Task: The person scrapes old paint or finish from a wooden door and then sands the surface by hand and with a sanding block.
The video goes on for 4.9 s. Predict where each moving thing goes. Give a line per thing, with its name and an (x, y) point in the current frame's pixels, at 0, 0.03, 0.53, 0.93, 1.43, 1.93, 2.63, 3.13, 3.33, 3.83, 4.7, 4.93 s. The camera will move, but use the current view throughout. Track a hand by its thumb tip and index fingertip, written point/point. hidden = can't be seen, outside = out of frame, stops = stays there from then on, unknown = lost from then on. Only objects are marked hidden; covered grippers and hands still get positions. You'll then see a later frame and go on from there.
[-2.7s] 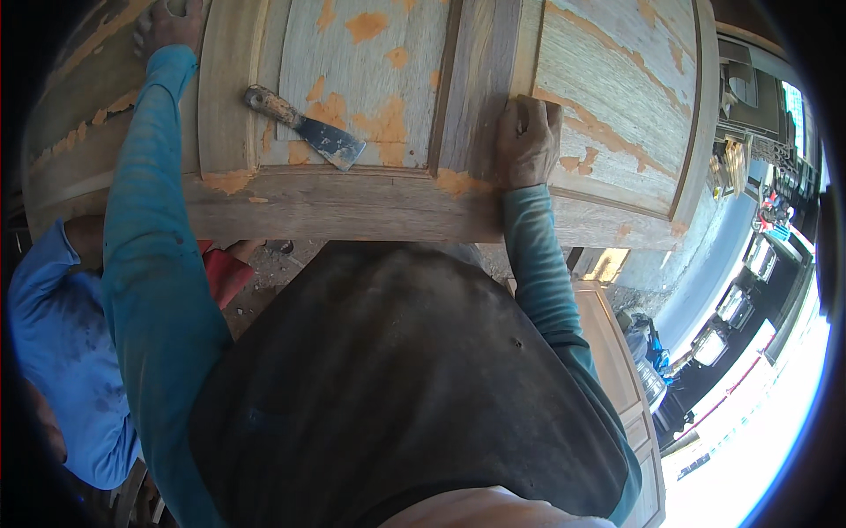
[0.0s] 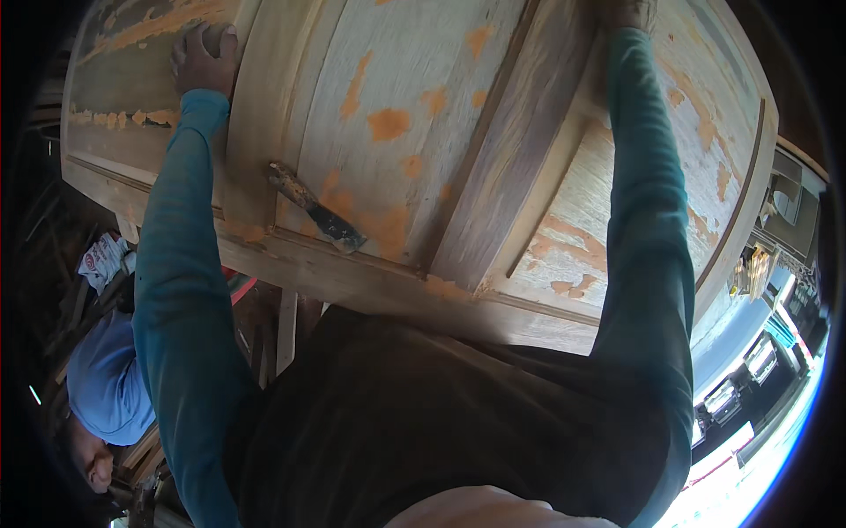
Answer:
folded piece of sandpaper: hidden hidden (577, 94) (566, 135) (548, 188) (561, 163) (550, 185) (566, 155) (572, 144) (565, 153) (552, 170) (548, 177)
left hand: (231, 34)/(203, 24) (235, 28)/(207, 18) (226, 40)/(196, 32) (219, 34)/(196, 25) (242, 12)/(212, 7) (245, 10)/(211, 0) (238, 15)/(209, 8) (240, 15)/(209, 6) (244, 17)/(211, 6) (246, 12)/outside (231, 25)/(200, 15) (232, 25)/(200, 14)
right hand: outside outside (567, 90)/(577, 86) (586, 8)/(590, 14) (524, 190)/(534, 185) (542, 170)/(553, 166) (541, 189)/(547, 186) (552, 157)/(561, 152) (556, 142)/(566, 138) (585, 94)/(592, 98) (547, 162)/(555, 151) (605, 0)/(613, 12)

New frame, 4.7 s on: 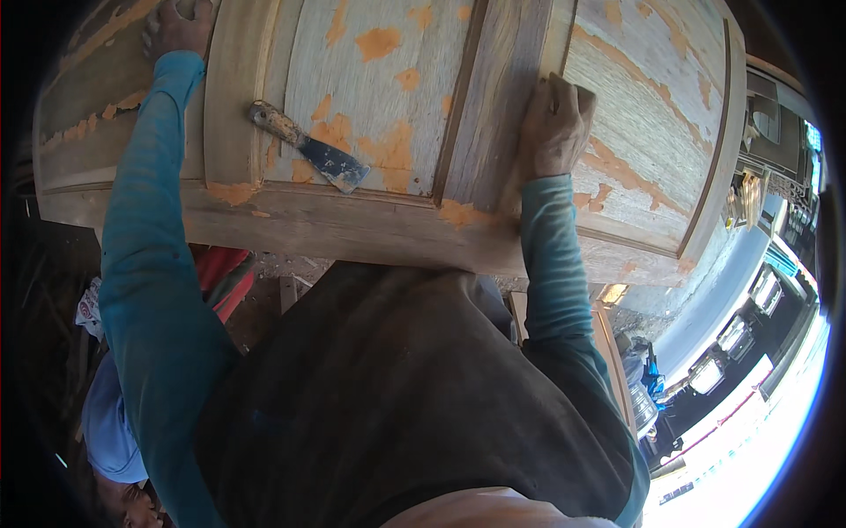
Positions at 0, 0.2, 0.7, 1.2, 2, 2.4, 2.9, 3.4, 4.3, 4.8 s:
folded piece of sandpaper: (550, 87) (547, 93) (541, 108) (541, 96) (534, 105) (548, 32) (537, 85) (523, 145) (568, 54) (569, 38)
right hand: (544, 78)/(550, 69) outside (535, 107)/(543, 93) (534, 100)/(543, 84) (530, 113)/(535, 94) (541, 33)/(547, 19) outside (521, 158)/(529, 139) (568, 55)/(567, 46) (566, 38)/(566, 30)

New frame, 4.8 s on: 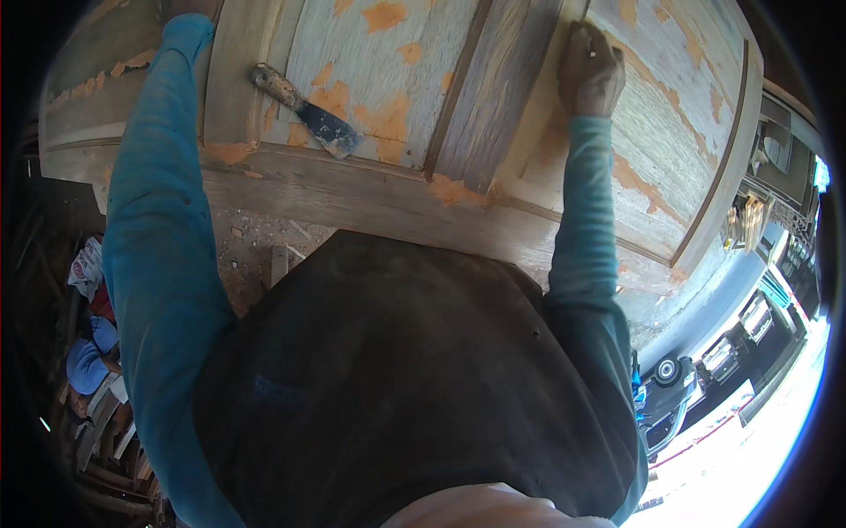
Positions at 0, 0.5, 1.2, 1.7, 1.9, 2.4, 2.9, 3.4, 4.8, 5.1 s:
folded piece of sandpaper: (580, 30) (566, 55) (543, 94) (558, 68) (563, 60) (576, 36) hidden hidden (563, 34) (576, 22)
right hand: (576, 30)/(579, 23) (573, 1)/(574, 4) (535, 96)/(543, 88) outside outside (574, 34)/(579, 27) outside unknown

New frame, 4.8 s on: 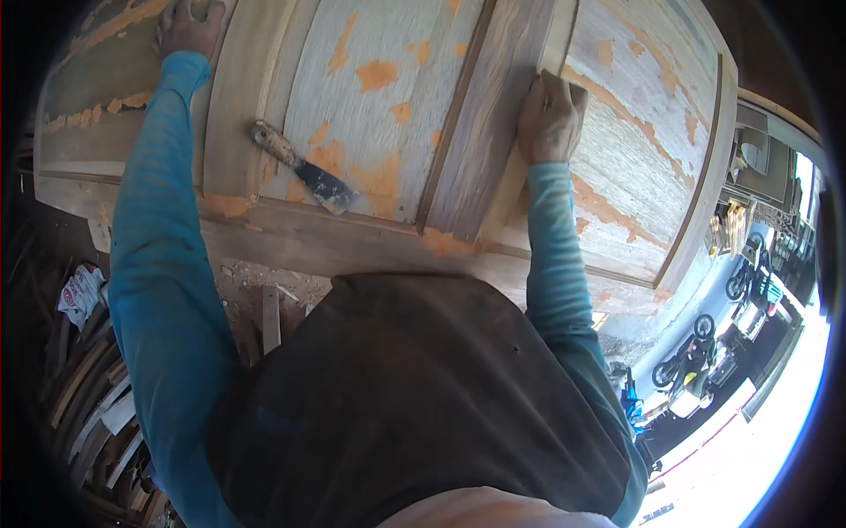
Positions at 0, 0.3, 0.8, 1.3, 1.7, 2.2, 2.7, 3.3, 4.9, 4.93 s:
putty knife with wooden handle: (301, 168) (301, 168) (301, 168) (301, 168) (301, 168) (301, 168) (301, 168) (301, 168) (301, 168) (307, 190)
folded piece of sandpaper: (543, 83) (556, 71) (536, 119) (536, 87) (547, 53) (558, 17) (546, 57) (550, 58) (631, 178) (629, 177)
left hand: (218, 4)/outside outside outside (218, 4)/outside outside (211, 17)/(186, 6) (210, 15)/(186, 4) (210, 15)/(186, 4) (294, 162)/(295, 113) (293, 173)/(292, 127)
right hand: (537, 84)/(543, 74) (548, 72)/(555, 67) (530, 122)/(538, 112) (534, 87)/(539, 78) outside/(570, 5) (553, 15)/(555, 9) (542, 64)/(551, 47) (554, 52)/(558, 42) (630, 175)/(638, 169) (629, 175)/(637, 168)

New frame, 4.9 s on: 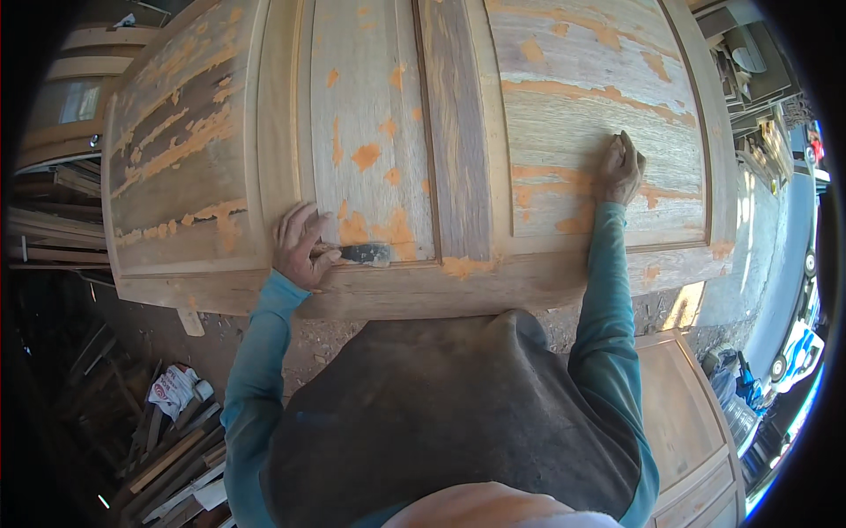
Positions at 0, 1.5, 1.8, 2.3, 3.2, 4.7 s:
putty knife with wooden handle: (345, 252) (477, 3) hidden hidden hidden hidden
left hand: (335, 245)/(324, 211) (496, 37)/(483, 23) (482, 10)/outside (469, 29)/(466, 25) (461, 46)/(458, 47) (480, 38)/(478, 31)

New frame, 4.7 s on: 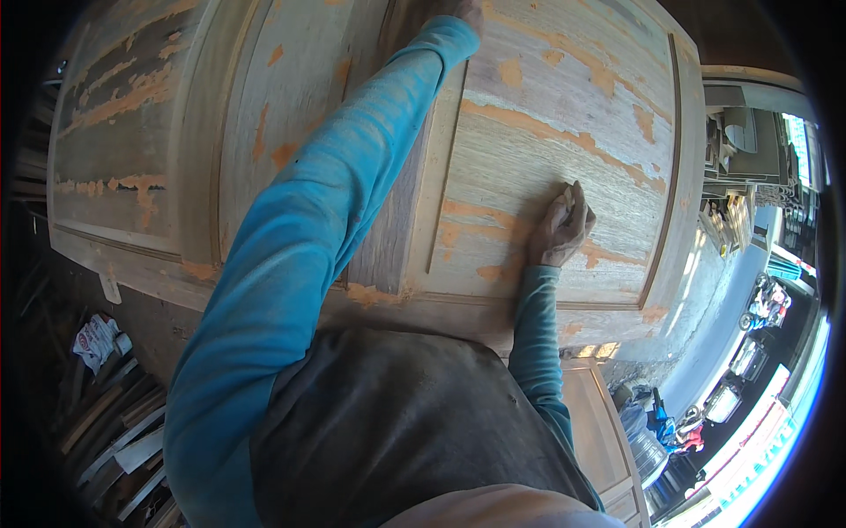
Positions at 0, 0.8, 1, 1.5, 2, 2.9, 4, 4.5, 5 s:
folded piece of sandpaper: (570, 197) (568, 199) (565, 195) (428, 234) (443, 202) (478, 39) (471, 83) (457, 57) (450, 174)
left hand: (460, 38)/(461, 29) outside outside (281, 6)/outside outside (282, 3)/(271, 2) (265, 10)/outside (270, 3)/outside outside
right hand: (563, 198)/(578, 185) (559, 201)/(574, 186) (562, 196)/(573, 181) (427, 240)/(435, 220) (440, 207)/(447, 189) (470, 40)/(474, 26) (466, 84)/(463, 66) (455, 62)/(454, 49) (450, 178)/(460, 160)

